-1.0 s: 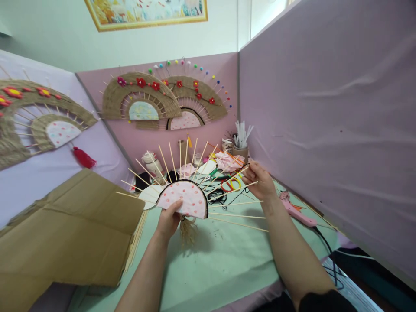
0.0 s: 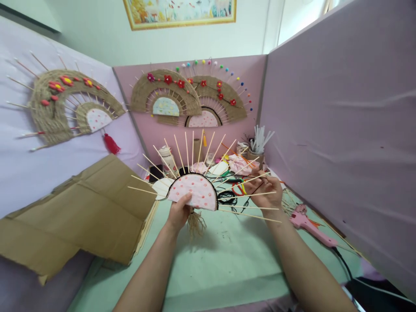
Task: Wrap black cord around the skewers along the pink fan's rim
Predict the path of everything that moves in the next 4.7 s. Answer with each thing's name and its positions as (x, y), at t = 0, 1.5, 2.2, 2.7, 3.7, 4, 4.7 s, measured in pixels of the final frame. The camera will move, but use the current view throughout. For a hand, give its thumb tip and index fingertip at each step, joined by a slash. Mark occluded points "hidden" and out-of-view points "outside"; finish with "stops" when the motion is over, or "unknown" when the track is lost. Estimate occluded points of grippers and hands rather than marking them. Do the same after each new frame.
pink semicircular fan with wooden skewers: (193, 191) (189, 185) (187, 184) (186, 186) (182, 181) (181, 181) (178, 181)
left hand: (191, 193)/(190, 191) (186, 190)/(187, 186) (185, 189)/(184, 185) (185, 189)/(184, 185) (179, 187)/(178, 183) (178, 186)/(177, 182) (176, 185)/(174, 181)
right hand: (265, 177)/(267, 179) (230, 192)/(235, 195) (248, 175)/(251, 180) (262, 172)/(263, 176) (218, 210)/(223, 213) (219, 215)/(222, 217) (231, 195)/(237, 201)

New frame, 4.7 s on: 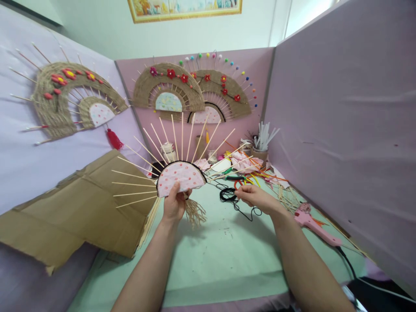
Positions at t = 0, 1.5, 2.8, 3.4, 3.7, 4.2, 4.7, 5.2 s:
pink semicircular fan with wooden skewers: (181, 177) (183, 177) (193, 180) (197, 183) (199, 184) (194, 184) (184, 181) (184, 180)
black cord: (229, 195) (229, 196) (226, 204) (228, 208) (231, 210) (229, 208) (229, 197) (230, 196)
left hand: (179, 181)/(176, 177) (181, 181)/(179, 177) (193, 187)/(188, 178) (194, 186)/(194, 184) (196, 187)/(196, 186) (193, 186)/(193, 185) (184, 183)/(182, 182) (183, 183)/(182, 182)
right hand: (234, 192)/(240, 199) (229, 238)/(233, 237) (222, 194)/(219, 198) (222, 195)/(219, 199) (224, 192)/(224, 197) (226, 192)/(232, 198) (237, 187)/(238, 185) (255, 174)/(259, 178)

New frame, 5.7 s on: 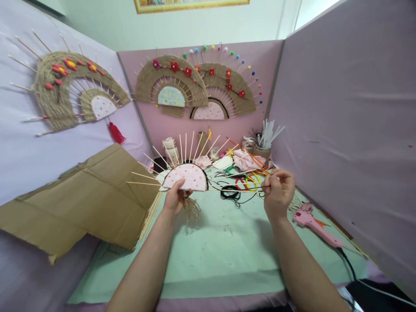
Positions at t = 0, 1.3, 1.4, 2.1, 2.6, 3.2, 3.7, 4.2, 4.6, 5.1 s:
pink semicircular fan with wooden skewers: (186, 177) (222, 200) (215, 193) (203, 181) (204, 181) (206, 183) (206, 182) (211, 190) stops
black cord: (231, 192) (238, 196) (238, 196) (230, 202) (229, 203) (231, 206) (230, 206) (234, 209) (229, 198) (222, 194)
left hand: (185, 179)/(184, 178) (216, 200)/(220, 198) (210, 195)/(213, 194) (200, 185)/(200, 183) (201, 185)/(200, 183) (203, 186)/(203, 185) (203, 187)/(203, 184) (208, 192)/(210, 192) (207, 190)/(209, 185) (209, 190)/(206, 187)

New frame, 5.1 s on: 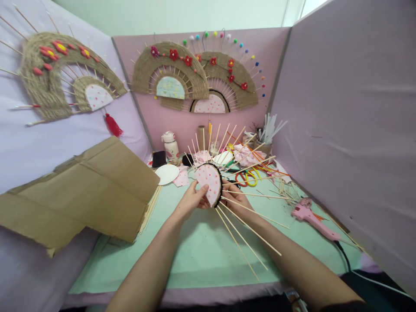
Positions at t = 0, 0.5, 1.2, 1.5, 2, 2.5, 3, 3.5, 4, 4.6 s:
pink semicircular fan with wooden skewers: (209, 183) (212, 179) (206, 174) (207, 175) (192, 171) (187, 170) (208, 177) (210, 177) (204, 174) (186, 169)
left hand: (209, 185)/(206, 182) (216, 192)/(212, 177) (208, 187)/(202, 172) (207, 186)/(204, 174) (198, 181)/(190, 169) (193, 179)/(185, 167) (205, 190)/(206, 175) (207, 190)/(206, 175) (203, 187)/(201, 173) (191, 179)/(181, 166)
right hand: (223, 192)/(223, 194) (225, 189)/(224, 193) (223, 188)/(225, 190) (224, 187)/(226, 189) (229, 193)/(230, 197) (252, 182)/(251, 188) (247, 174)/(249, 173) (250, 172)/(253, 173) (250, 172)/(253, 175) (254, 172)/(256, 178)

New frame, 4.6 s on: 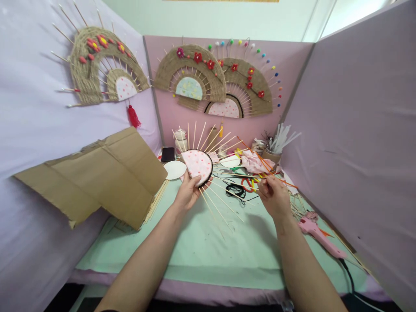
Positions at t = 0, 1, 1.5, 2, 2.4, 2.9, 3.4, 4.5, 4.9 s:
pink semicircular fan with wooden skewers: (198, 166) (223, 179) (224, 180) (220, 178) (216, 176) (217, 176) (202, 169) (223, 181) (219, 178)
black cord: (235, 190) (241, 189) (244, 189) (240, 191) (238, 190) (237, 190) (237, 190) (244, 191) (240, 190)
left hand: (202, 176)/(193, 162) (215, 195)/(216, 175) (217, 196)/(218, 175) (215, 195)/(215, 173) (212, 193)/(212, 172) (212, 193)/(212, 172) (203, 183)/(199, 164) (212, 200)/(220, 179) (207, 194)/(219, 177)

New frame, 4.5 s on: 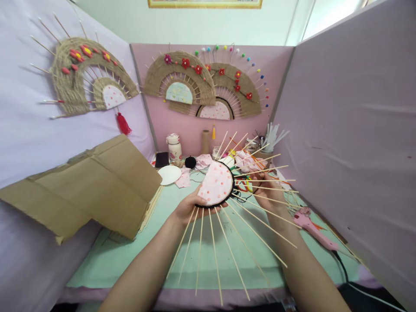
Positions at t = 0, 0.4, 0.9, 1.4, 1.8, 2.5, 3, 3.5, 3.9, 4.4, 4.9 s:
pink semicircular fan with wooden skewers: (216, 184) (213, 181) (202, 175) (209, 180) (203, 176) (201, 176) (208, 178) (225, 194) (230, 203) (225, 208) (209, 207)
black cord: (238, 192) (234, 191) (230, 191) (231, 191) (231, 191) (231, 190) (231, 191) (246, 195) (245, 189) (241, 189) (233, 191)
left hand: (207, 204)/(214, 181) (201, 198)/(213, 180) (196, 190)/(205, 176) (197, 195)/(211, 183) (195, 191)/(207, 179) (196, 189)/(203, 177) (199, 194)/(206, 179) (214, 206)/(222, 187) (222, 204)/(223, 202) (222, 201)/(224, 197) (202, 201)/(217, 194)
right hand: (262, 172)/(264, 173) (262, 173)/(264, 173) (265, 172)/(267, 176) (263, 173)/(263, 173) (257, 175)/(259, 175) (271, 173)/(268, 177) (266, 172)/(269, 174) (257, 174)/(258, 172) (250, 177)/(251, 177) (246, 178)/(247, 178) (247, 179)/(247, 178)

